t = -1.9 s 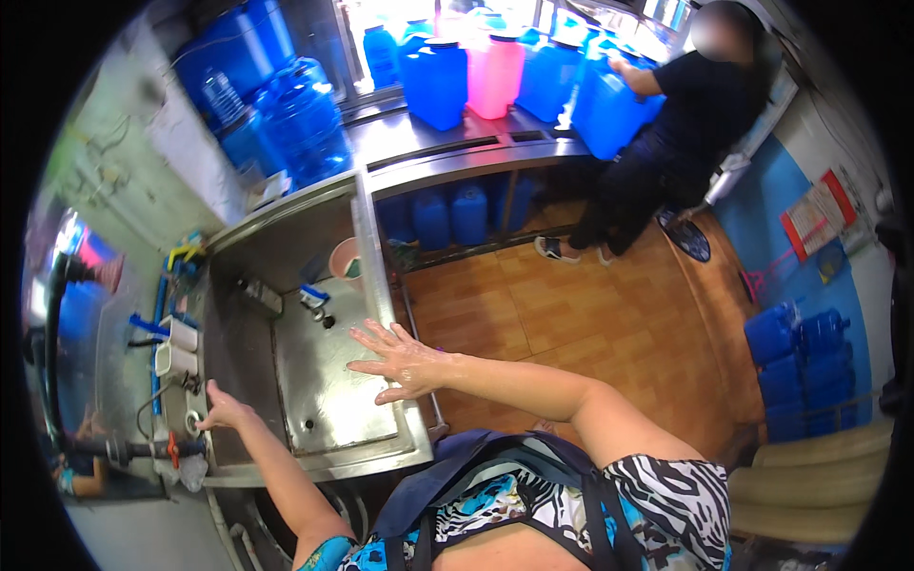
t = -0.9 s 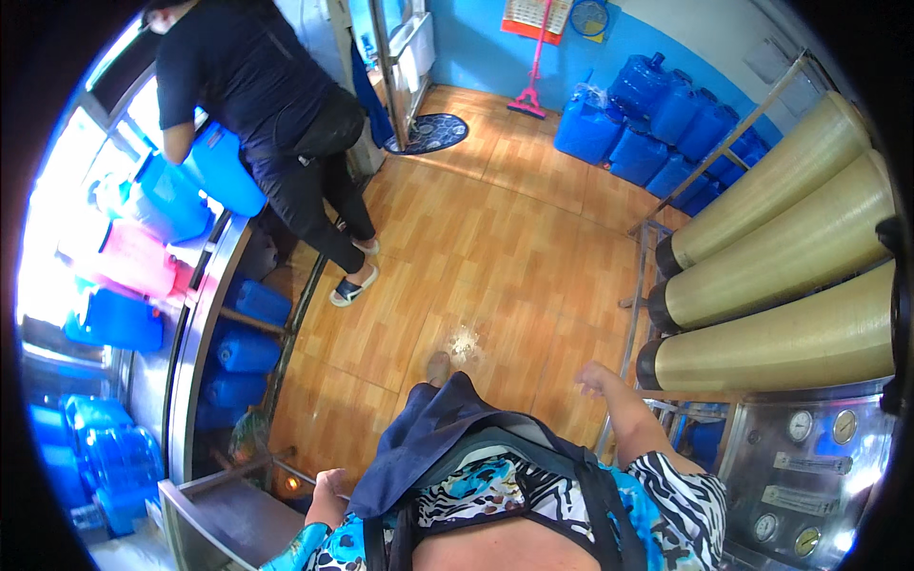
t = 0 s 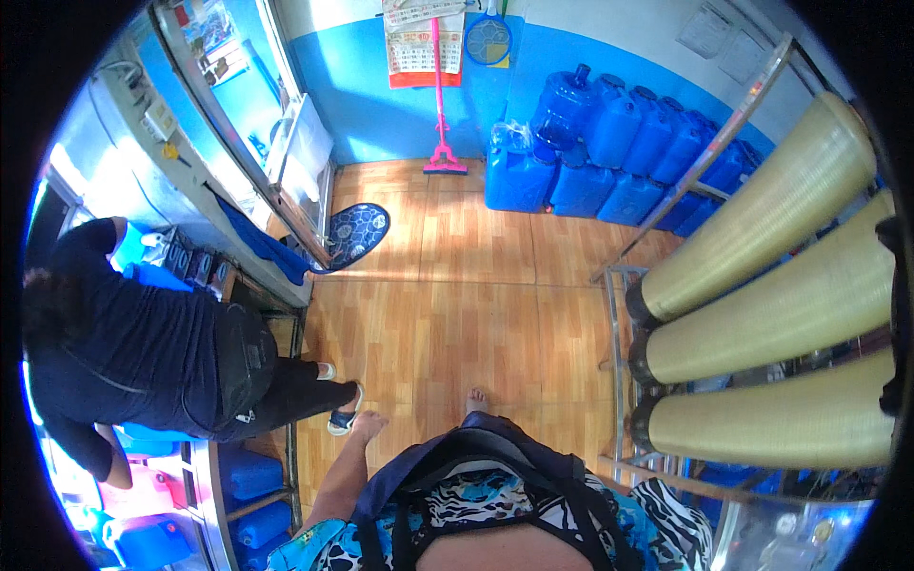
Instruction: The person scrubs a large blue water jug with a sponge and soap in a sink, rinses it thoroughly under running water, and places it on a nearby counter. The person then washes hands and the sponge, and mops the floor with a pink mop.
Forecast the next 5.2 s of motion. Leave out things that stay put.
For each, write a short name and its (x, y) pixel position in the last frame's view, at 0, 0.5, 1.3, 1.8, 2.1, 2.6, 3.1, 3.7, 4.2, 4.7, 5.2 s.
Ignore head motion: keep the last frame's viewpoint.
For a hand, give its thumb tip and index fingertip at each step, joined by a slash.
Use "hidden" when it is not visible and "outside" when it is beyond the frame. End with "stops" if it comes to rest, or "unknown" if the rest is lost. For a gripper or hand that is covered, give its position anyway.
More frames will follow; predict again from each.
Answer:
pink mop: (440, 103) (440, 103) (440, 103) (445, 109) (449, 107) (423, 143) (418, 249) (439, 359) (453, 517) (443, 472) (453, 486)
left hand: (388, 425)/(378, 421) (375, 405)/(369, 412) (372, 282)/(361, 291) (456, 326)/(454, 346) (470, 312)/(468, 333) (490, 295)/(486, 314) (556, 333)/(558, 349) (581, 355)/(584, 367) (579, 406)/(583, 418) (587, 421)/(591, 432) (613, 476)/(616, 485)
right hand: (566, 465)/(568, 466) (470, 246)/(469, 240) (452, 96)/(448, 99) (441, 49)/(437, 49) (444, 45)/(439, 43) (414, 112)/(413, 109) (429, 157)/(422, 160) (452, 253)/(438, 270) (456, 484)/(455, 494) (442, 415)/(436, 437) (437, 427)/(431, 433)

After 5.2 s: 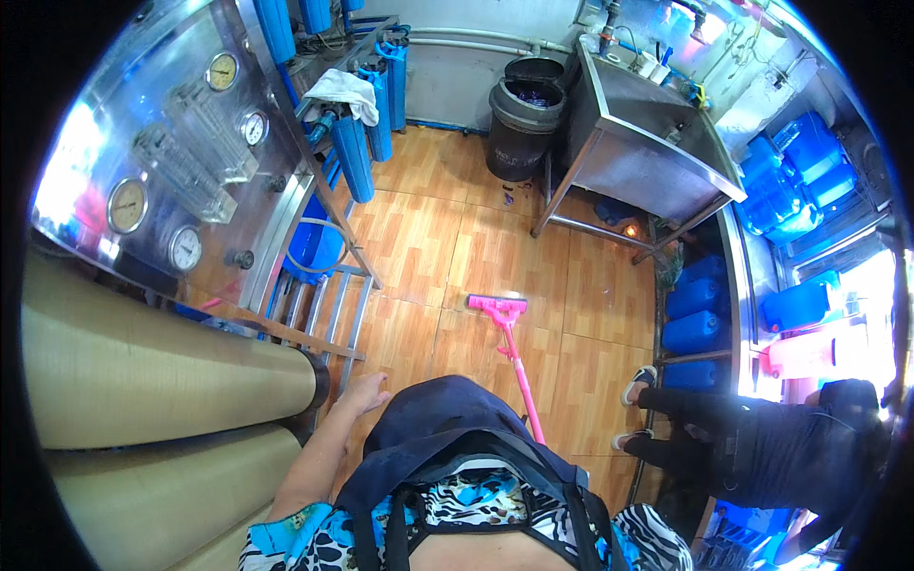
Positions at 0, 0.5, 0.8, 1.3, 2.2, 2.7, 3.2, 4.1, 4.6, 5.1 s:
pink mop: (520, 371) (505, 265) (489, 208) (507, 232) (529, 307) (485, 199) (489, 176) (433, 163) (440, 191) (476, 267)
left hand: (389, 397)/(384, 378) (385, 373)/(375, 358) (386, 367)/(372, 355) (384, 433)/(368, 422) (380, 406)/(368, 397) (421, 325)/(409, 317) (421, 316)/(407, 312) (427, 369)/(413, 368) (419, 333)/(407, 331) (400, 373)/(390, 367)
right hand: (555, 476)/(558, 467) (488, 316)/(494, 317) (453, 235)/(457, 236) (489, 282)/(491, 283) (577, 390)/(582, 394) (513, 255)/(517, 256) (518, 228)/(521, 233) (449, 204)/(451, 203) (496, 233)/(493, 231) (521, 347)/(525, 351)

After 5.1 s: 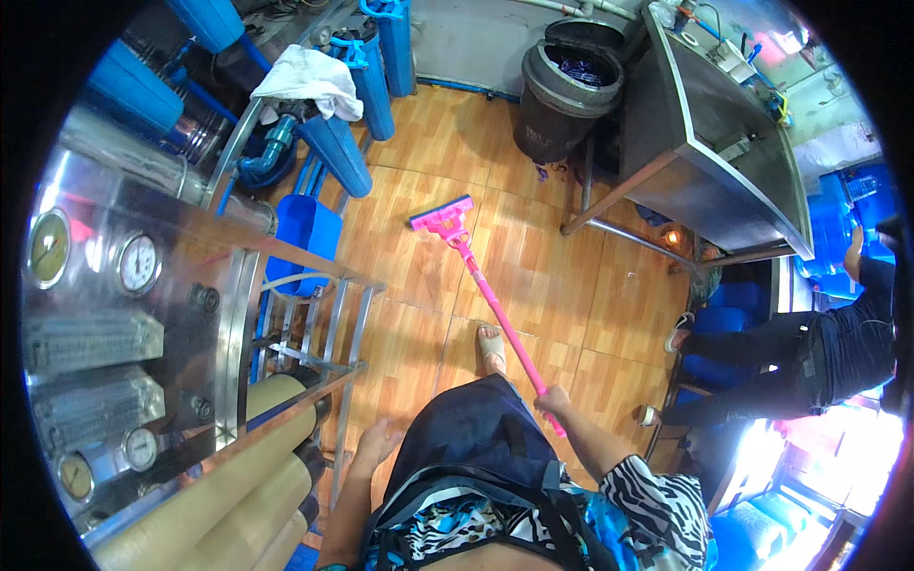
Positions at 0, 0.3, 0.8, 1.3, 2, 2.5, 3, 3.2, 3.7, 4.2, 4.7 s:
pink mop: (493, 303) (476, 277) (492, 230) (525, 303) (506, 159) (586, 307) (562, 273) (518, 223) (443, 193) (471, 247) (457, 146)
left hand: (400, 436)/(390, 422) (391, 469)/(381, 456) (397, 453)/(386, 440) (408, 419)/(398, 404) (435, 404)/(421, 388) (451, 357)/(437, 341) (440, 365)/(429, 349) (430, 378)/(418, 364) (410, 416)/(396, 403) (409, 404)/(397, 390) (410, 420)/(397, 409)
right hand: (535, 402)/(539, 404) (499, 355)/(503, 358) (528, 286)/(525, 281) (556, 402)/(559, 405) (531, 199)/(528, 194) (645, 408)/(650, 406) (635, 357)/(641, 357) (580, 298)/(587, 297) (486, 249)/(492, 247) (520, 330)/(526, 332) (485, 175)/(488, 179)

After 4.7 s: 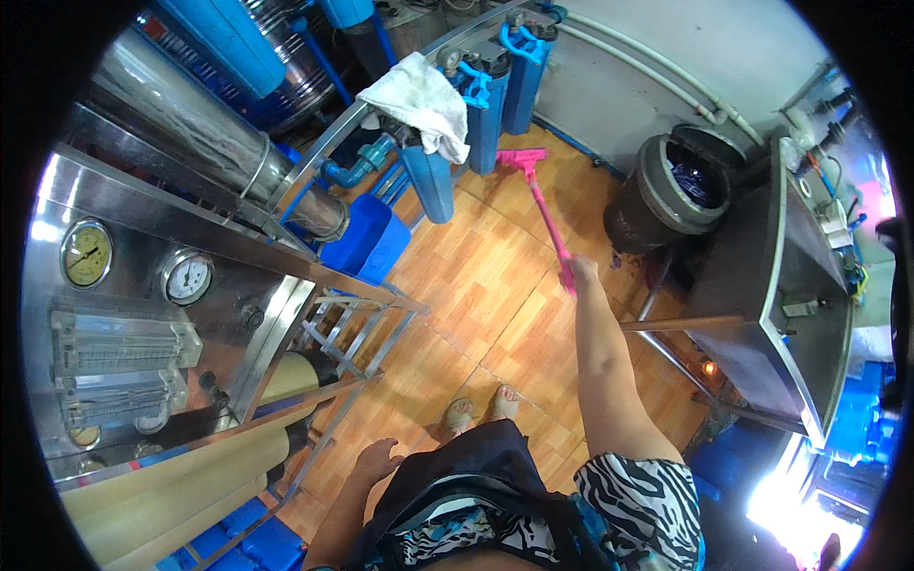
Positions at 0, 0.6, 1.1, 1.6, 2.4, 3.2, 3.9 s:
pink mop: (547, 218) (596, 423) (651, 440) (661, 450) (641, 434) (577, 403) (582, 518)
left hand: (401, 458)/(394, 442) (427, 415)/(430, 394) (419, 427)/(425, 407) (416, 424)/(420, 403) (438, 422)/(444, 400) (412, 409)/(421, 387) (584, 521)/(609, 506)
right hand: (562, 259)/(563, 263) (616, 509)/(617, 499) (721, 483)/(724, 481) (731, 449)/(726, 454) (644, 372)/(647, 377) (622, 389)/(633, 362) (603, 535)/(615, 529)

